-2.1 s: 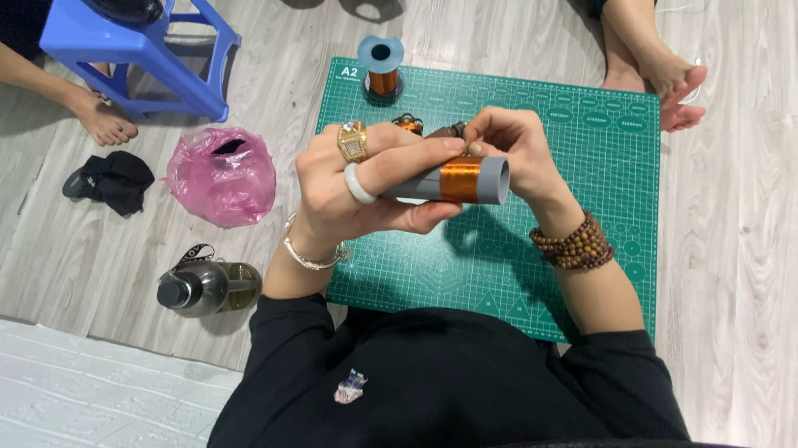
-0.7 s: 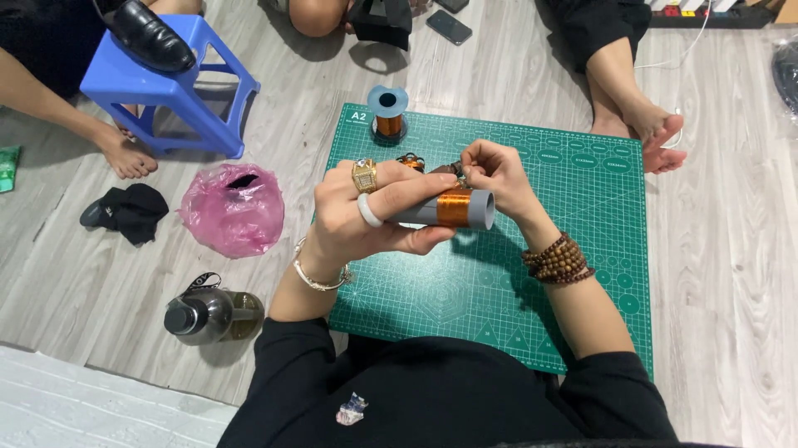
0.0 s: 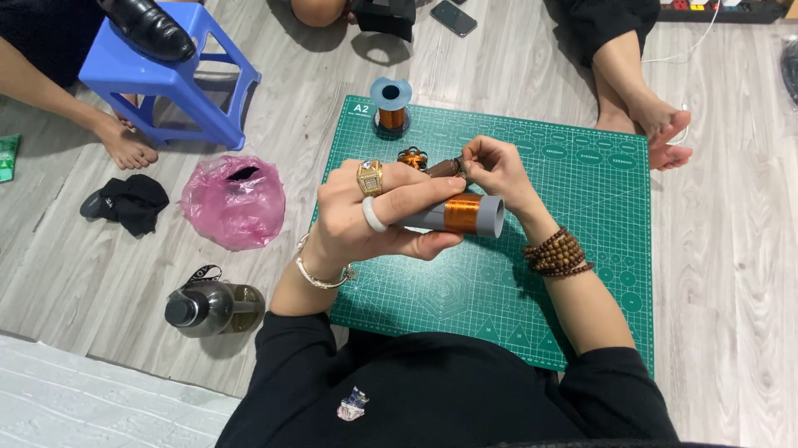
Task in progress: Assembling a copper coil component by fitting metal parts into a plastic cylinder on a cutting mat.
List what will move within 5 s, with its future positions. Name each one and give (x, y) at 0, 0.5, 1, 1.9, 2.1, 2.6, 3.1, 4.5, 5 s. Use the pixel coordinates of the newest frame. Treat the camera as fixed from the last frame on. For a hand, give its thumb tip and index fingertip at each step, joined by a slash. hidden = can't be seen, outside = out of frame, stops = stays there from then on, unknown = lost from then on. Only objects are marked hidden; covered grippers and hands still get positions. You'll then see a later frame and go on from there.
gray plastic tube with copper coil: (454, 213) (459, 221) (450, 213) (460, 228) (459, 228) (452, 223) (411, 179) (413, 166) (409, 155)
copper-wound motor armature: hidden hidden hidden hidden hidden hidden (452, 206) (495, 222) (495, 222)
left hand: (458, 229)/(458, 187) (464, 235)/(463, 193) (456, 229)/(451, 185) (461, 244)/(461, 202) (460, 244)/(459, 203) (455, 242)/(454, 196) (421, 205)/(416, 151) (425, 190)/(417, 139) (424, 175)/(413, 129)
right hand: (464, 168)/(462, 167) (465, 172)/(464, 170) (479, 167)/(476, 167) (467, 171)/(468, 170) (469, 166)/(469, 167) (477, 173)/(476, 175) (504, 202)/(503, 205) (536, 186)/(535, 189) (584, 140)/(552, 113)

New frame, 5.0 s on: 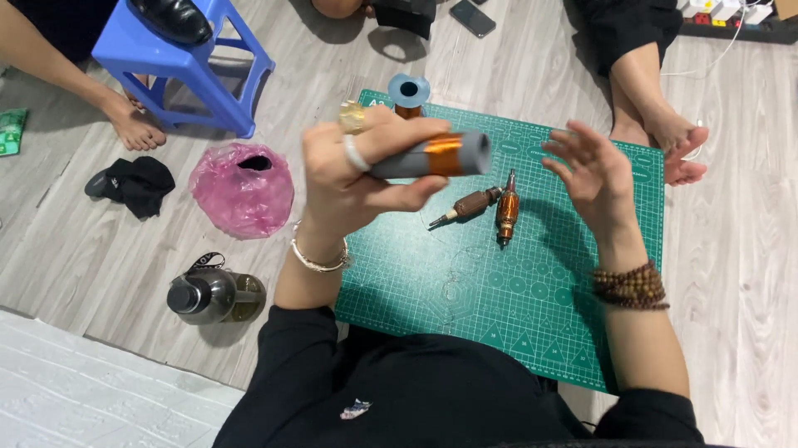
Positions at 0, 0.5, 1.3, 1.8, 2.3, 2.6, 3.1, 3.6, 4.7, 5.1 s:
gray plastic tube with copper coil: (436, 156) (511, 204) (532, 189) (533, 186) (535, 188) (545, 192) (540, 188) (543, 189) (516, 184) (515, 154)
left hand: (450, 178)/(443, 129) (506, 223)/(517, 179) (521, 202)/(530, 162) (524, 200)/(538, 157) (521, 202)/(533, 159) (513, 191)/(543, 167) (513, 184)/(526, 177) (514, 184)/(529, 173) (519, 208)/(521, 163) (514, 181)/(526, 123)
right hand: (602, 152)/(570, 124) (513, 203)/(505, 157) (524, 209)/(535, 164) (525, 204)/(548, 156) (526, 204)/(547, 160) (537, 199)/(551, 163) (534, 195)/(552, 156) (538, 196)/(552, 159) (524, 202)/(522, 193) (514, 190)/(507, 199)

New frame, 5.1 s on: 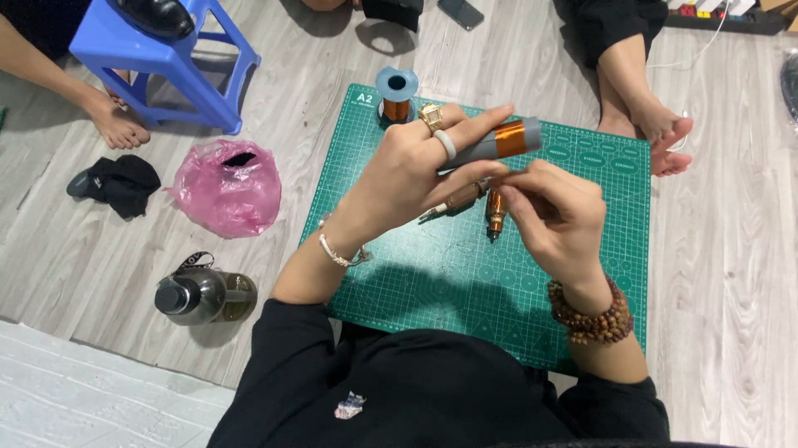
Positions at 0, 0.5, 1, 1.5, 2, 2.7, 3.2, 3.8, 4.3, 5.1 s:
gray plastic tube with copper coil: (499, 142) (498, 167) (523, 227) (515, 199) (499, 140) (526, 223) (522, 198) (521, 187) (532, 220) (530, 228)
left hand: (499, 169)/(509, 110) (491, 185)/(494, 143) (511, 236)/(517, 199) (502, 212)/(517, 169) (489, 160)/(498, 121) (511, 227)/(522, 195) (510, 205)/(523, 179) (507, 198)/(519, 163) (518, 225)/(541, 199) (513, 231)/(533, 208)
right hand: (500, 179)/(494, 187) (526, 181)/(520, 185) (534, 172)/(538, 171) (508, 180)/(509, 181) (502, 193)/(500, 191) (539, 195)/(535, 192) (542, 154)/(523, 144) (508, 204)/(532, 160) (535, 183)/(525, 189) (510, 177)/(503, 189)

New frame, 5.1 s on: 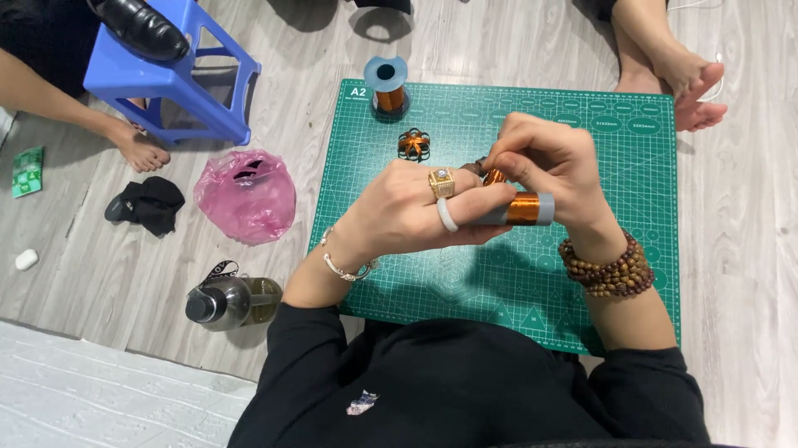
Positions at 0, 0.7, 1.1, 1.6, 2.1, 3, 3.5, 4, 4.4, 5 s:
gray plastic tube with copper coil: (514, 209) (496, 168) (508, 174) (507, 168) (513, 166) (508, 163) (505, 172) (500, 185) (489, 197) (458, 94)
left hand: (499, 214)/(513, 188) (487, 183)/(487, 143) (482, 179)/(490, 154) (479, 177)/(494, 154) (483, 169)/(497, 153) (491, 170)/(498, 148) (492, 189)/(501, 153) (496, 198)/(504, 165) (485, 213)/(492, 178) (459, 106)/(454, 78)
right hand: (492, 158)/(489, 171) (496, 188)/(498, 135) (509, 188)/(505, 142) (504, 183)/(507, 139) (513, 180)/(514, 138) (509, 177)/(505, 134) (503, 194)/(502, 143) (565, 138)/(488, 132) (495, 157)/(487, 166) (488, 169)/(477, 164)

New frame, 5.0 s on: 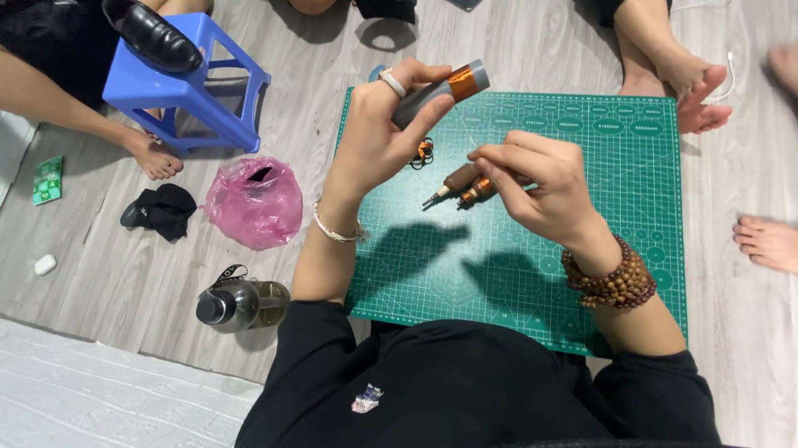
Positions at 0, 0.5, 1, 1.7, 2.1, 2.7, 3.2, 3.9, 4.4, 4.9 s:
gray plastic tube with copper coil: (450, 90) (494, 177) (505, 197) (467, 156) (474, 171) (451, 185) (451, 189) (395, 214) (365, 209) (459, 135)
left hand: (452, 101)/(446, 74) (485, 194)/(485, 166) (490, 210)/(506, 169) (467, 176)/(460, 133) (478, 185)/(473, 153) (451, 199)/(444, 166) (461, 200)/(444, 164) (423, 224)/(386, 187) (392, 229)/(367, 187) (450, 145)/(447, 117)
right hand: (483, 163)/(471, 159) (515, 156)/(512, 151) (506, 157)/(503, 161) (479, 171)/(475, 158) (478, 149)/(478, 151) (481, 135)/(479, 130) (489, 138)/(487, 139) (480, 147)/(475, 148) (476, 151)/(470, 155) (504, 157)/(507, 82)

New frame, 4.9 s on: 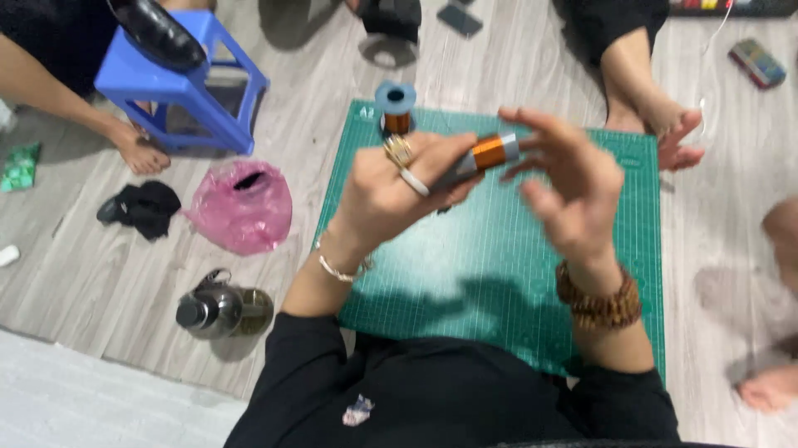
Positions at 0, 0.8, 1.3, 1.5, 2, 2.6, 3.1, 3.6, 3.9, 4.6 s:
gray plastic tube with copper coil: (480, 157) (503, 165) (512, 162) (513, 163) (517, 167) (534, 166) (522, 169) stops
left hand: (469, 165)/(470, 139) (495, 185)/(495, 147) (497, 172)/(505, 144) (493, 170)/(505, 149) (492, 166)/(509, 153) (499, 161)/(524, 150) (489, 169)/(517, 157) (491, 159)/(525, 151) stops
right hand: (518, 180)/(523, 111) (501, 183)/(513, 136) (507, 177)/(519, 136) (507, 177)/(519, 138) (509, 179)/(517, 143) (527, 175)/(527, 144) (514, 184)/(517, 142) (517, 182)/(523, 149) (516, 183)/(520, 156) (516, 185)/(523, 142)

